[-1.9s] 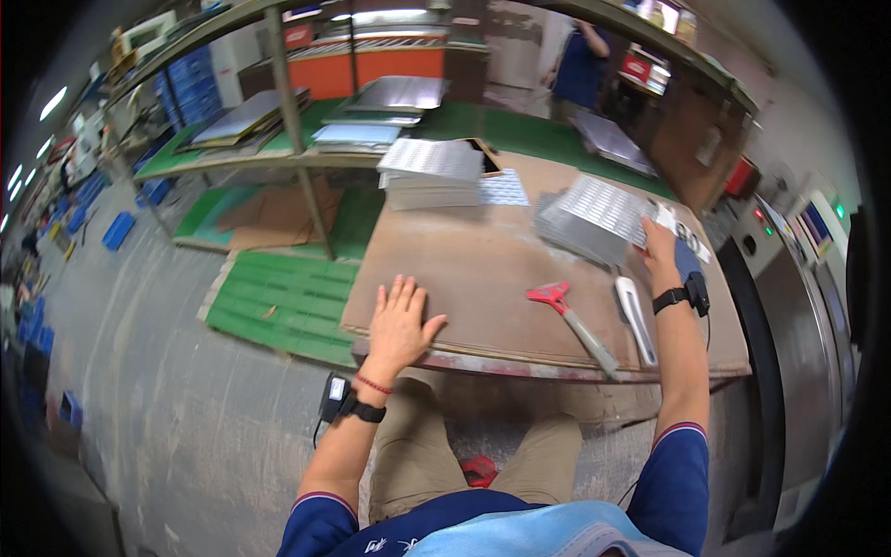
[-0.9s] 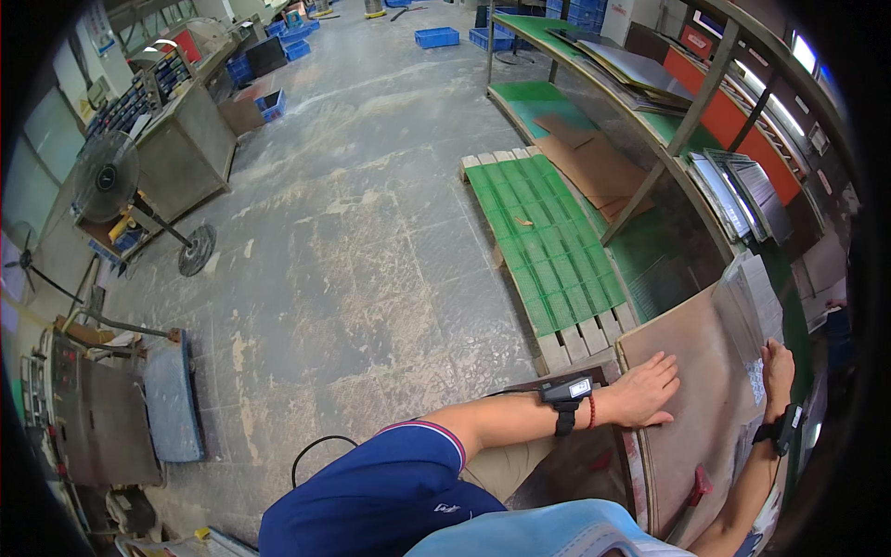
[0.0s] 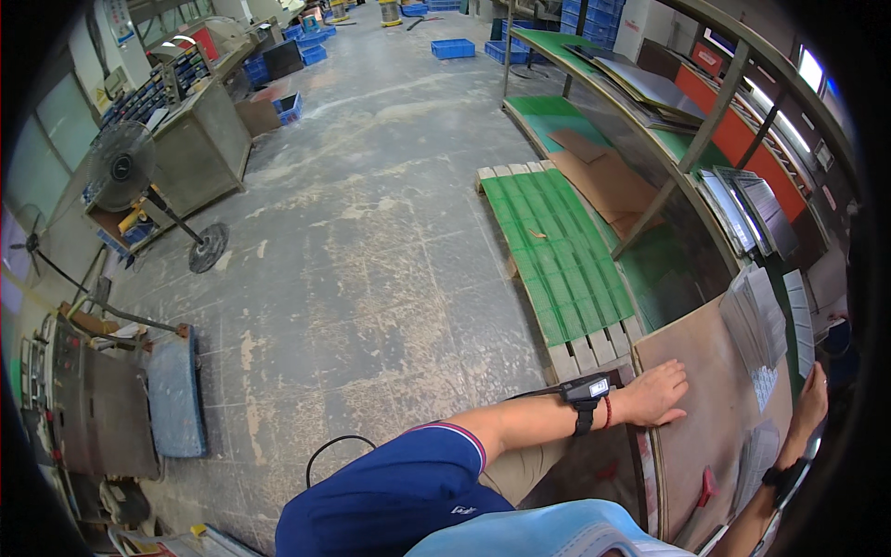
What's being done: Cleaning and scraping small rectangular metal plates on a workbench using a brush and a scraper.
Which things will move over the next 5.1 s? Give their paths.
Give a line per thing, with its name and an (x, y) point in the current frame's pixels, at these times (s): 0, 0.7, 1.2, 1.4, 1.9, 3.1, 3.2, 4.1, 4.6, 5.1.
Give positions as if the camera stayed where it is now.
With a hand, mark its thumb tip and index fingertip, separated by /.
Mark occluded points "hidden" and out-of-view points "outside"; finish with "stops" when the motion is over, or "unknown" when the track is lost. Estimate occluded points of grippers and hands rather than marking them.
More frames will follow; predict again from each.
slotted rectangular metal plate: (799, 323) (699, 426) (690, 435) (691, 433) (692, 438) stops
red scraper with grey handle: (699, 507) (699, 507) (686, 514) (679, 522) (654, 530) (662, 532) (658, 533) (671, 514) (677, 503) (687, 489)
left hand: (677, 417)/(681, 388) (677, 420)/(698, 393) (670, 437)/(689, 408) (670, 439)/(693, 412) (674, 436)/(693, 405) (676, 428)/(691, 411) (677, 427)/(692, 410) unknown
right hand: (813, 374)/(819, 365) (694, 511)/(715, 508) (664, 539)/(686, 534) (657, 552)/(677, 547) outside/(654, 554) outside/(667, 556) outside (653, 550)/(674, 537) (656, 540)/(676, 528) (672, 524)/(689, 512)

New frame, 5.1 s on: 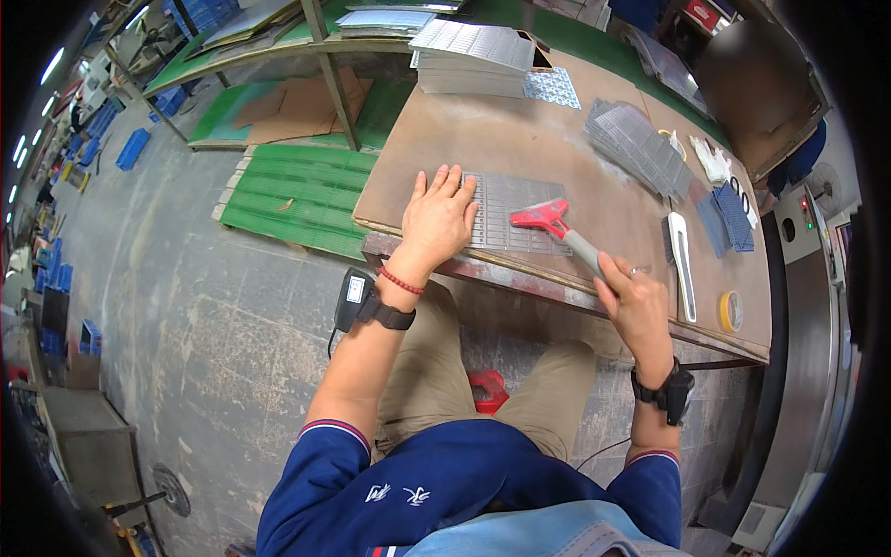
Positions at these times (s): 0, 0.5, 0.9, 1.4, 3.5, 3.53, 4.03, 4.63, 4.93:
slotted rectangular metal plate: (504, 213) (502, 211) (515, 216) (516, 214) (522, 226) stops
red scraper with grey handle: (574, 241) (570, 209) (612, 287) (573, 255) (563, 252) (559, 250) (552, 223) (564, 217) (554, 189)
right hand: (601, 281)/(602, 255) (591, 239)/(592, 215) (640, 322)/(646, 297) (615, 292)/(611, 266) (614, 289)/(611, 264) (608, 284)/(604, 259) (601, 252)/(592, 225) (610, 248)/(603, 221) (587, 221)/(583, 194)

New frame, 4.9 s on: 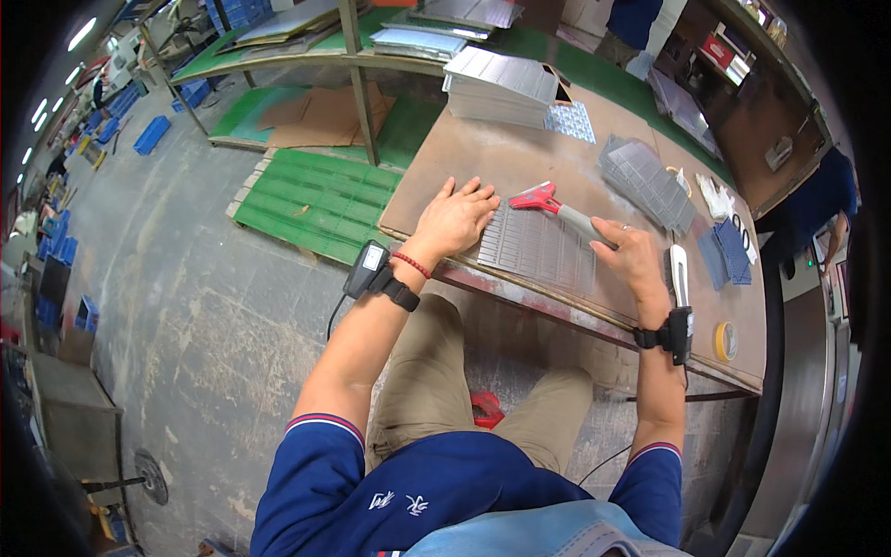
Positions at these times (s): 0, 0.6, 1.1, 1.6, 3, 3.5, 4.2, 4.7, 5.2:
red scraper with grey handle: (568, 214) (577, 286) (556, 277) (541, 246) (705, 312) stops
white hand brush: (681, 285) (681, 285) (681, 285) (681, 285) (677, 284) (517, 245) (512, 247) (575, 266) (624, 269)
left hand: (489, 216)/(495, 200) (589, 344)/(598, 300) (585, 348)/(590, 301) (585, 351)/(593, 300) (503, 299)/(502, 256) (501, 298)/(496, 261) stops
right hand: (594, 248)/(593, 222) (616, 316)/(612, 290) (596, 307)/(591, 280) (576, 280)/(574, 254) (682, 300)/(697, 288) (530, 273)/(533, 251) (521, 278)/(518, 252) (582, 298)/(587, 275) (614, 299)/(622, 280)

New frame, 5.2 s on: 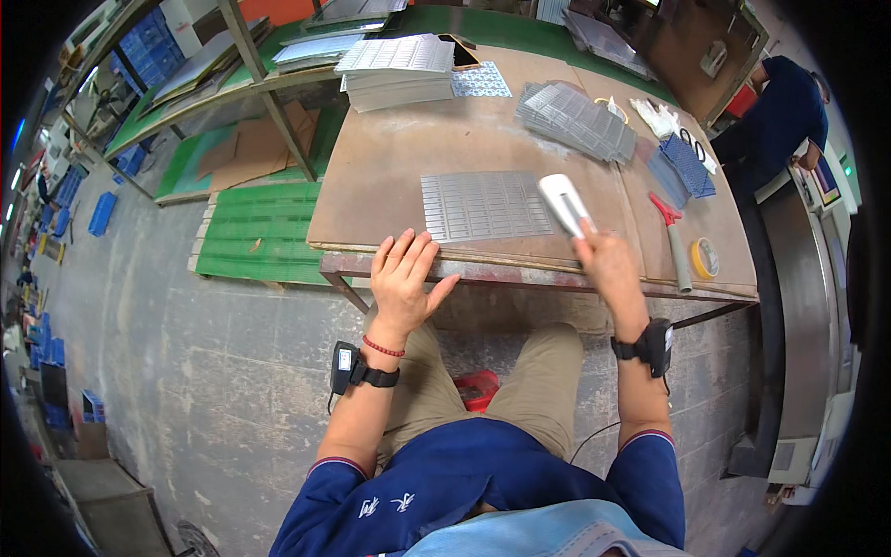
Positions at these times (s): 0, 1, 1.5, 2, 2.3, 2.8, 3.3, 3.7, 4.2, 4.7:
white hand brush: (571, 214) (483, 243) (528, 203) (526, 183) (493, 159) (431, 217) (536, 190) (546, 198) (545, 168) (536, 160)
right hand: (570, 248)/(574, 227) (503, 280)/(500, 250) (542, 233)/(543, 211) (525, 214)/(528, 193) (489, 191)/(491, 171) (456, 243)/(454, 223) (545, 218)/(548, 202) (554, 226)/(560, 215) (539, 188)/(545, 172) (544, 179)/(544, 163)

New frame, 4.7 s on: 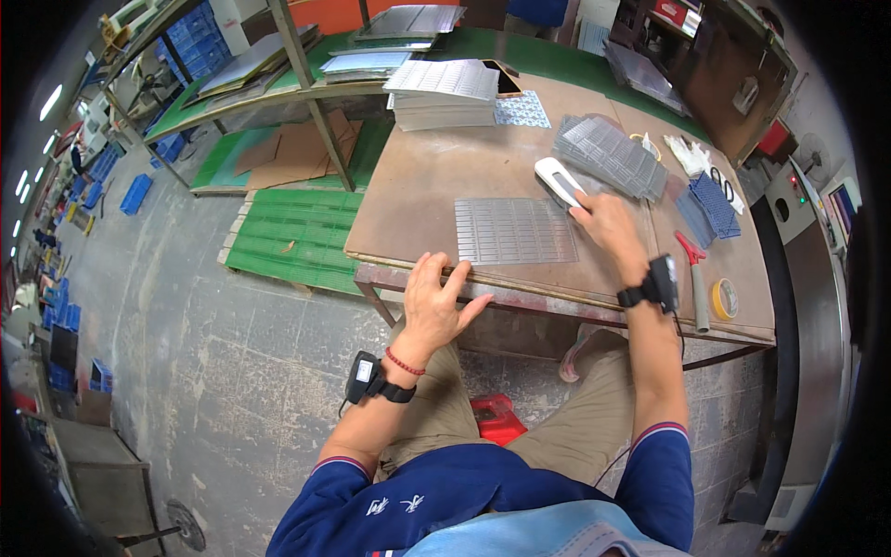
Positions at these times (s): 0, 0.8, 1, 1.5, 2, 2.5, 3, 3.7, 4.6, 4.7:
slotted rectangular metal plate: (515, 231) (500, 241) (490, 236) (480, 218) (528, 257) (529, 257) (531, 262) (529, 262) (617, 159) (617, 159)
white hand brush: (568, 191) (605, 221) (603, 220) (615, 214) (611, 223) stops
left hand: (484, 294)/(465, 261) (464, 265)/(462, 196) (461, 240)/(444, 201) (423, 236)/(435, 233) (473, 280)/(491, 271) (475, 282)/(493, 269) (478, 283)/(495, 271) (482, 308)/(493, 272) (458, 307)/(469, 266) (447, 301)/(457, 259)
right hand: (574, 211)/(575, 195) (611, 246)/(619, 224) (609, 245)/(617, 225) (597, 239)/(607, 215) (576, 239)/(568, 230) (584, 232)/(570, 228) (585, 233)/(569, 231) (578, 234)/(565, 231) (634, 189)/(626, 192) (633, 192)/(625, 196)

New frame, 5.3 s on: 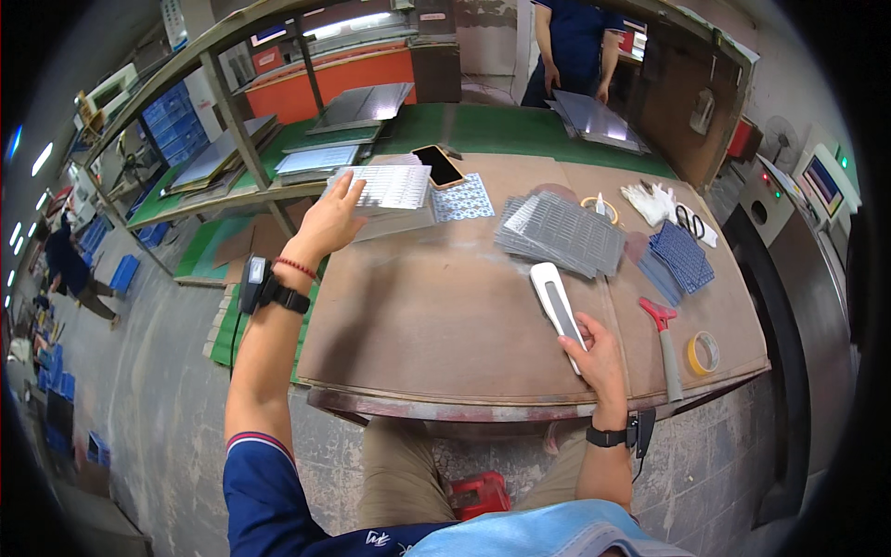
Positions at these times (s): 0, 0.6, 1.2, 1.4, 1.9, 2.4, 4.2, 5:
slotted rectangular metal plate: (381, 185) (386, 187) (391, 187) (388, 185) (381, 185) (447, 347) (435, 339) hidden
red scraper with grey handle: (667, 343) (667, 343) (667, 343) (667, 343) (667, 343) (667, 343) (564, 387) (549, 367)
white hand brush: (561, 315) (563, 307) (565, 309) (562, 308) (565, 308) (585, 310) stops
left hand: (359, 217)/(361, 180) (379, 214)/(380, 205) (360, 216)/(373, 197) (357, 213)/(368, 198) (354, 170)/(352, 165) (425, 384)/(430, 369) (443, 359)/(422, 313) unknown
right hand: (562, 339)/(575, 316) (573, 333)/(581, 313) (569, 333)/(577, 312) (568, 333)/(577, 312) (569, 332)/(577, 311) (589, 328)/(597, 311) (583, 424)/(590, 399) (570, 403)/(572, 378)

